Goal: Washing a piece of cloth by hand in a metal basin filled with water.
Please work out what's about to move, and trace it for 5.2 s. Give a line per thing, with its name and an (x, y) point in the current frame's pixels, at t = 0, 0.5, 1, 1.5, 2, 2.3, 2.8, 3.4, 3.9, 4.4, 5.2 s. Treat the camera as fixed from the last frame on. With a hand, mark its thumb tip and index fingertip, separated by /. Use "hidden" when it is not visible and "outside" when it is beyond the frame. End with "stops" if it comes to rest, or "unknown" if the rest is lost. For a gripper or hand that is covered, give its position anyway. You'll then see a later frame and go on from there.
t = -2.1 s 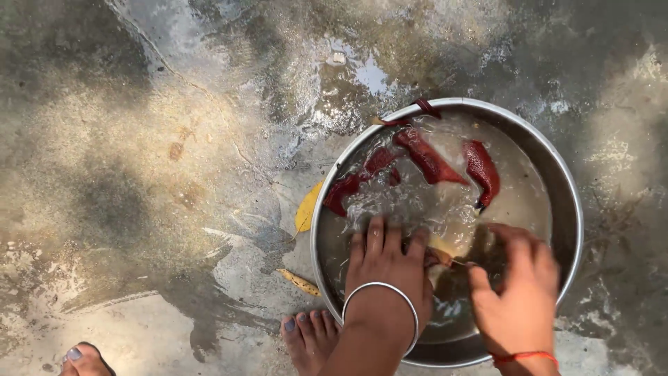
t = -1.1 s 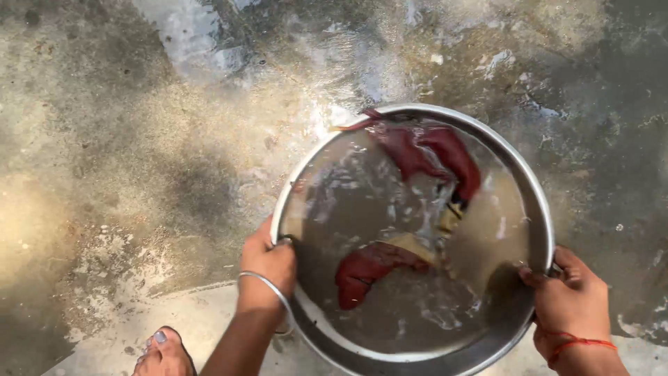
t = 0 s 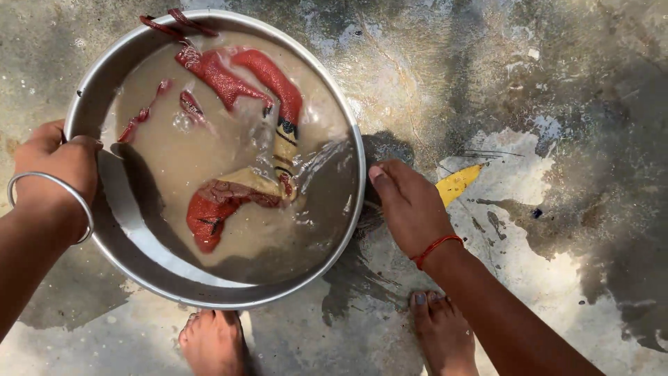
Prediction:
red and beige patterned cloth: (250, 151) (250, 151) (250, 151) (250, 151) (250, 151) (250, 151) (219, 161) (195, 239) (173, 365) outside outside
broad yellow leaf: (456, 185) (451, 212) (486, 220) (423, 173) (181, 210) (104, 212) (104, 212) hidden hidden hidden hidden
narrow curled yellow leaf: (455, 268) (455, 268) (472, 259) (370, 183) (168, 186) (137, 196) (137, 196) hidden hidden hidden hidden
left hand: (92, 144)/(90, 132) (434, 262)/(453, 234) (435, 259)/(448, 242) (351, 188)/(342, 209) (219, 203)/(143, 175) (229, 229)/(175, 174) (215, 192)/(162, 193) (157, 250)/(138, 225) (14, 369)/(62, 339) outside/(133, 358) unknown
right hand: (374, 175)/(377, 178) (463, 228)/(462, 198) (486, 229)/(485, 222) (397, 158)/(394, 136) (248, 197)/(212, 154) (271, 194)/(218, 142) (252, 153)/(273, 147) (218, 200)/(213, 193) (222, 326)/(196, 264) (340, 310)/(368, 226) outside

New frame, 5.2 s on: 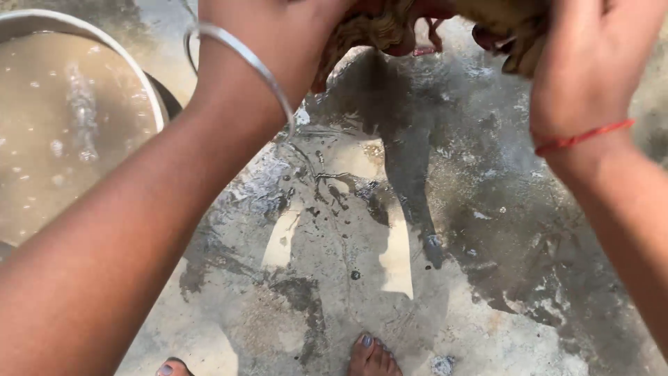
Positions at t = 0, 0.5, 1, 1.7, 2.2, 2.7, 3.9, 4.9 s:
red and beige patterned cloth: (428, 21) (377, 163) (373, 149) (350, 35) (355, 92) (383, 228) (406, 136) (499, 230)
right hand: (551, 14)/(541, 35) (396, 255)/(396, 217) (363, 179)/(415, 151) (357, 41)/(380, 5) (356, 115)/(376, 84) (377, 256)/(386, 229) (418, 149)/(430, 131) (431, 236)/(433, 223)

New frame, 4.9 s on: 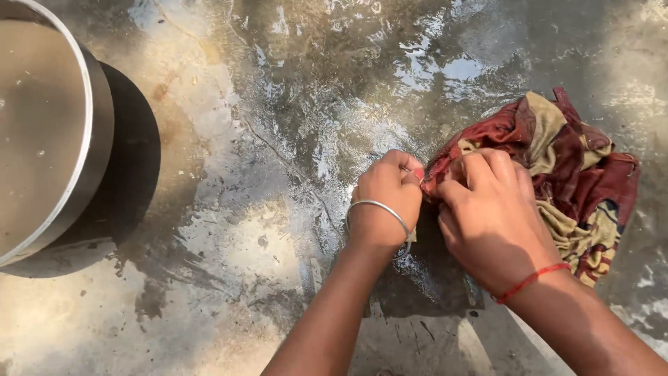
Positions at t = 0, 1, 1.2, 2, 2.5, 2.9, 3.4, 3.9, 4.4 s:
red and beige patterned cloth: (543, 178) (534, 175) (528, 187) (514, 179) (504, 174) (506, 179) (499, 169) (502, 177) (494, 182)
left hand: (410, 178)/(412, 173) (340, 169)/(345, 121) (339, 168)/(347, 121) (325, 165)/(311, 120) (322, 165)/(308, 120) (321, 168)/(307, 122) (321, 169)/(309, 126) stops
right hand: (445, 211)/(445, 194) (405, 192)/(375, 164) (395, 207)/(376, 188) (380, 168)/(362, 146) (381, 181)/(365, 166) (382, 193)/(376, 178) (387, 160)/(363, 139) (379, 163)/(359, 146) (393, 213)/(368, 184)

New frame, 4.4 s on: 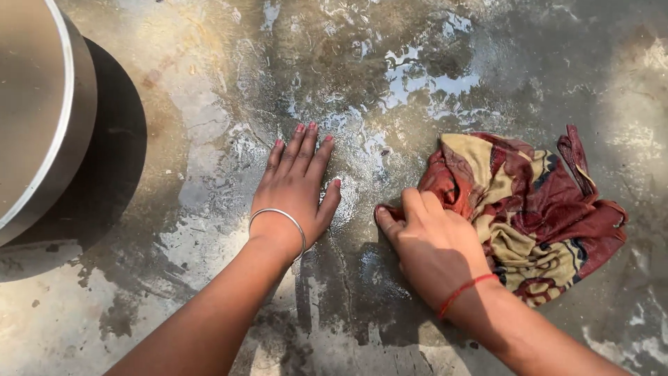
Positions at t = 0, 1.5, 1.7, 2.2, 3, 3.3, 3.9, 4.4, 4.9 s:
red and beige patterned cloth: (517, 214) (511, 220) (508, 230) (512, 186) (515, 196) (514, 199) (519, 193) (516, 216) (514, 210)
right hand: (406, 236)/(381, 202) (384, 244)/(372, 215) (386, 263)/(360, 234) (417, 130)/(401, 104) (408, 144)/(389, 126) (395, 202)/(372, 184) (408, 162)/(377, 148) (426, 293)/(387, 281) (418, 220)/(382, 184)

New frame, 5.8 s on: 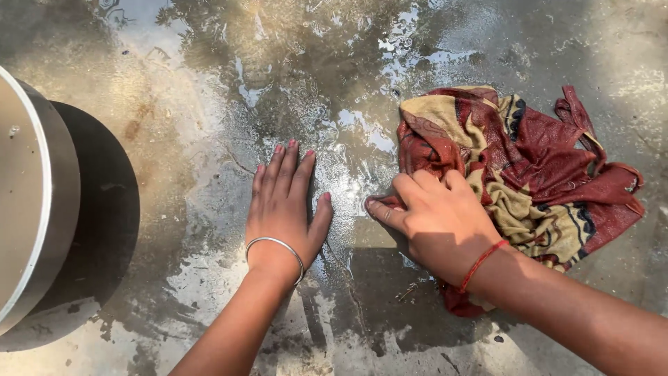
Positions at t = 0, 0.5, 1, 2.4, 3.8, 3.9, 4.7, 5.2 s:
red and beige patterned cloth: (511, 188) (507, 186) (512, 188) (526, 208) outside outside outside outside
left hand: (325, 196)/(308, 151) (324, 196)/(307, 150) (323, 197)/(305, 151) (327, 197)/(310, 152) (379, 185)/(383, 140) (431, 189)/(440, 141) (655, 258)/outside (648, 232)/outside
right hand: (404, 223)/(365, 200) (398, 229)/(367, 187) (394, 223)/(368, 182) (383, 247)/(356, 232) outside outside outside outside

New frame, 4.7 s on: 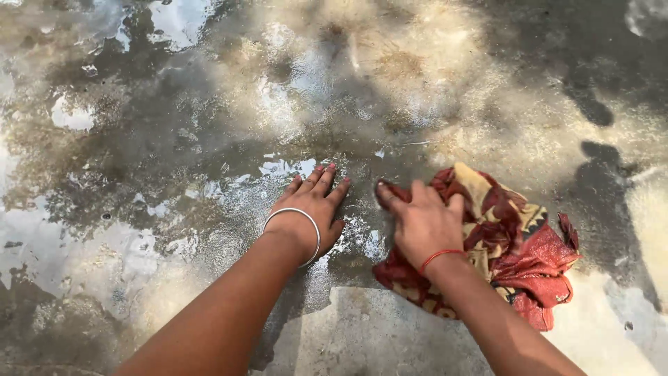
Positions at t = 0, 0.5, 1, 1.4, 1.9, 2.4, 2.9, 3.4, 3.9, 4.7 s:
red and beige patterned cloth: (491, 245) (491, 240) (494, 246) (486, 239) (492, 237) (493, 244) (493, 244) (487, 228) (473, 232) (457, 246)
left hand: (342, 222)/(345, 178) (331, 207)/(335, 162) (336, 194)/(344, 151) (340, 187)/(349, 149) (346, 191)/(354, 151) (343, 190)/(351, 151) (344, 189)/(350, 153) (344, 189)/(350, 153) (342, 190)/(348, 152) (335, 189)/(346, 151)
right hand: (408, 213)/(383, 188) (447, 180)/(428, 147) (432, 197)/(415, 164) (431, 181)/(419, 153) (428, 177)/(411, 147) (422, 229)/(409, 195) (440, 192)/(436, 168) (439, 152)/(435, 132) (376, 198)/(357, 172) (351, 262)/(339, 228)

